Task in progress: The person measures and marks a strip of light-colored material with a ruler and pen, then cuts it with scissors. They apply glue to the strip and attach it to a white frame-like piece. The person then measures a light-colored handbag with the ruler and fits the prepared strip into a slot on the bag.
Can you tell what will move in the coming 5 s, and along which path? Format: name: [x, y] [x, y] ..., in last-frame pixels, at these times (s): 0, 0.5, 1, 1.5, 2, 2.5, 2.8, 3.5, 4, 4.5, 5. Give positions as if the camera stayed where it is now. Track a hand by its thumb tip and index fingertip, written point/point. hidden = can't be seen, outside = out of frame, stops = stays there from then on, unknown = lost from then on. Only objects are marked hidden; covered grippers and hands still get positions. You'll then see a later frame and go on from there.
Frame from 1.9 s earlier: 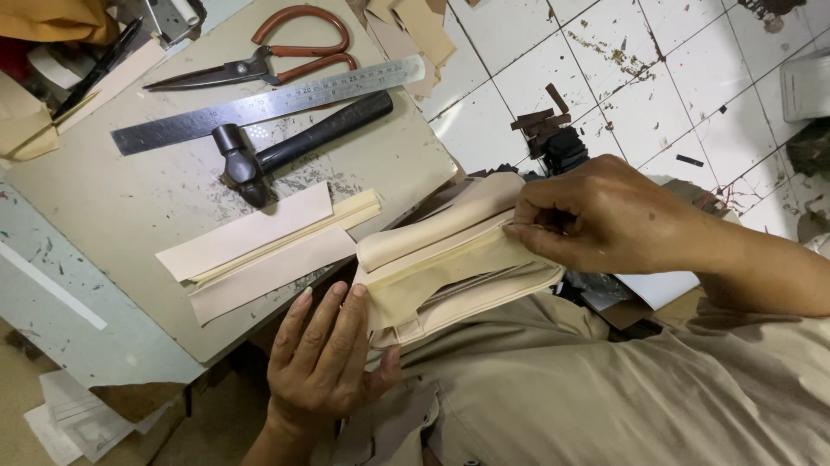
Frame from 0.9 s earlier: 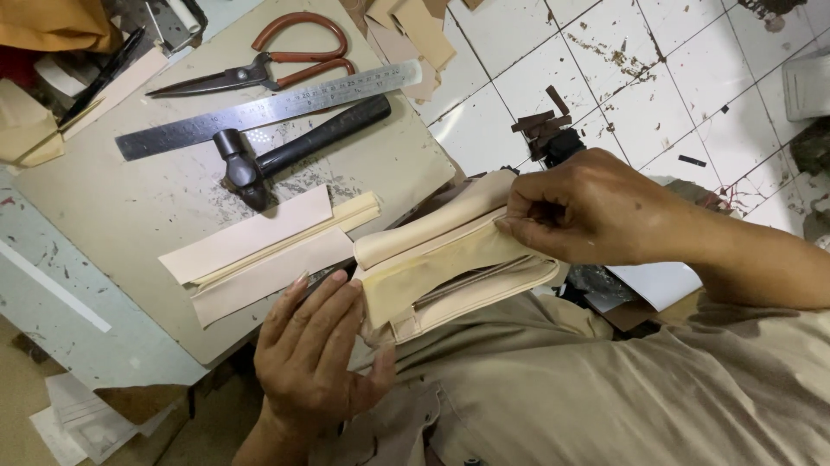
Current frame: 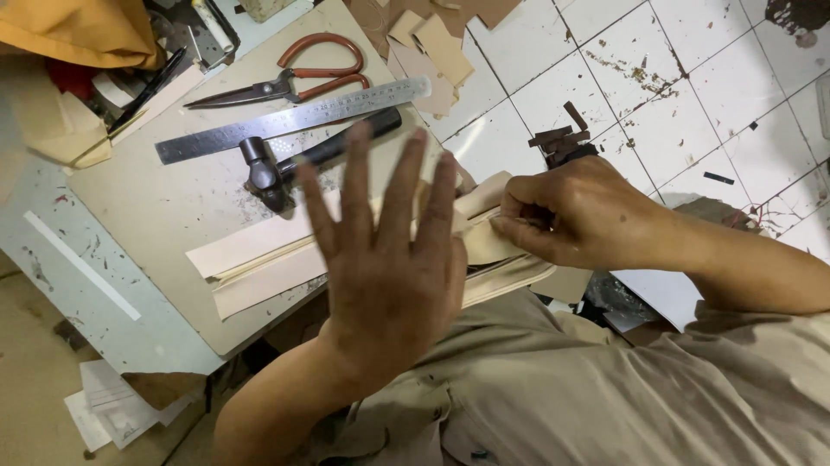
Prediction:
cream material strip: [480, 242] [460, 234] [477, 238] [478, 241] [366, 215] [258, 142] [242, 135] [235, 131] [235, 130] [227, 130] [228, 129]
left hand: [448, 212]/[446, 161] [344, 254]/[386, 206] [459, 222]/[461, 222] [451, 222]/[452, 239] [312, 253]/[305, 255] [180, 156]/[181, 151] [167, 157]/[166, 151] [154, 155]/[157, 140] [159, 165]/[156, 139] [149, 159]/[150, 133] [145, 150]/[149, 129]
right hand: [499, 226]/[518, 228] [497, 219]/[512, 221] [496, 215]/[529, 225] [497, 222]/[514, 223] [422, 170]/[425, 157] [317, 108]/[323, 102] [298, 105]/[305, 98] [298, 108]/[305, 100] [299, 109]/[307, 101] [286, 102]/[305, 107] [299, 112]/[316, 112]

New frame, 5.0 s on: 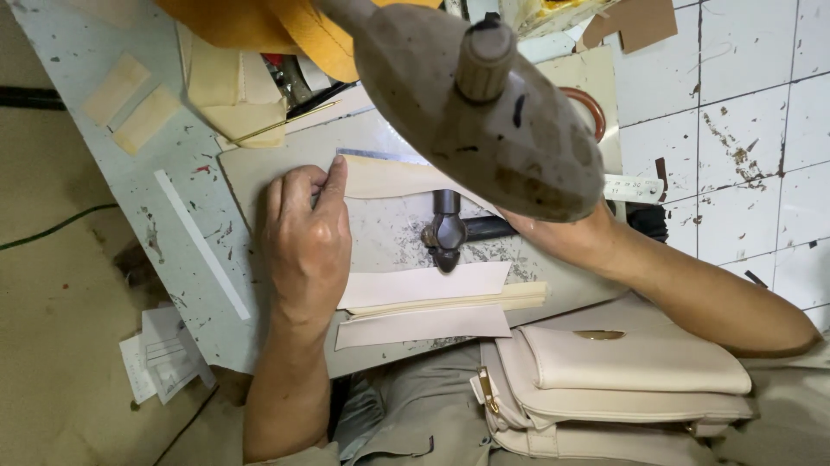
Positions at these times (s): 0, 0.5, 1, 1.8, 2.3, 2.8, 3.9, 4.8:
left hand: [328, 181]/[342, 161] [328, 185]/[343, 163] [330, 200]/[336, 165] [326, 188]/[339, 167] stops
right hand: [494, 180]/[505, 179] [482, 178]/[494, 188] [498, 185]/[505, 181] [484, 168]/[508, 187] [489, 161]/[510, 176] [519, 152]/[533, 161] [522, 173]/[533, 178] [485, 173]/[500, 176]

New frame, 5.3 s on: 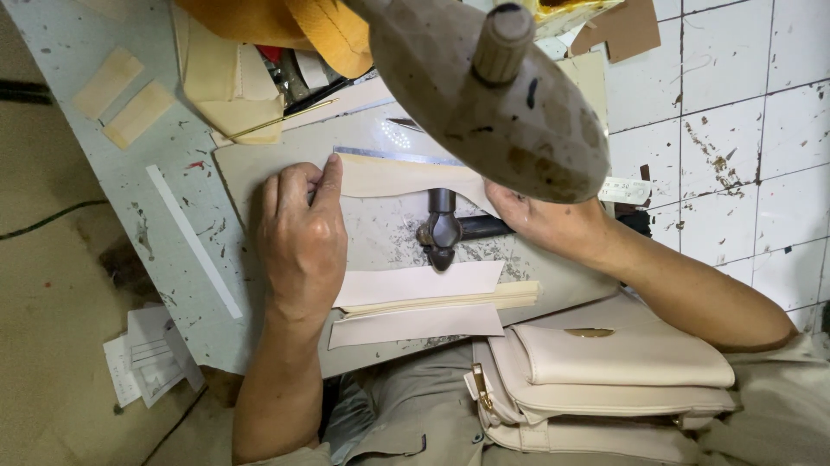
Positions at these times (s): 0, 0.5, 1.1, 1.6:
cream material strip: [415, 176] [414, 175] [384, 155] [351, 133]
left hand: [325, 179]/[338, 161] [324, 179]/[336, 161] [276, 174]/[283, 150] [274, 181]/[291, 173]
right hand: [478, 176]/[498, 181] [478, 171]/[503, 191] [467, 125]/[472, 117] [509, 197]/[520, 171]

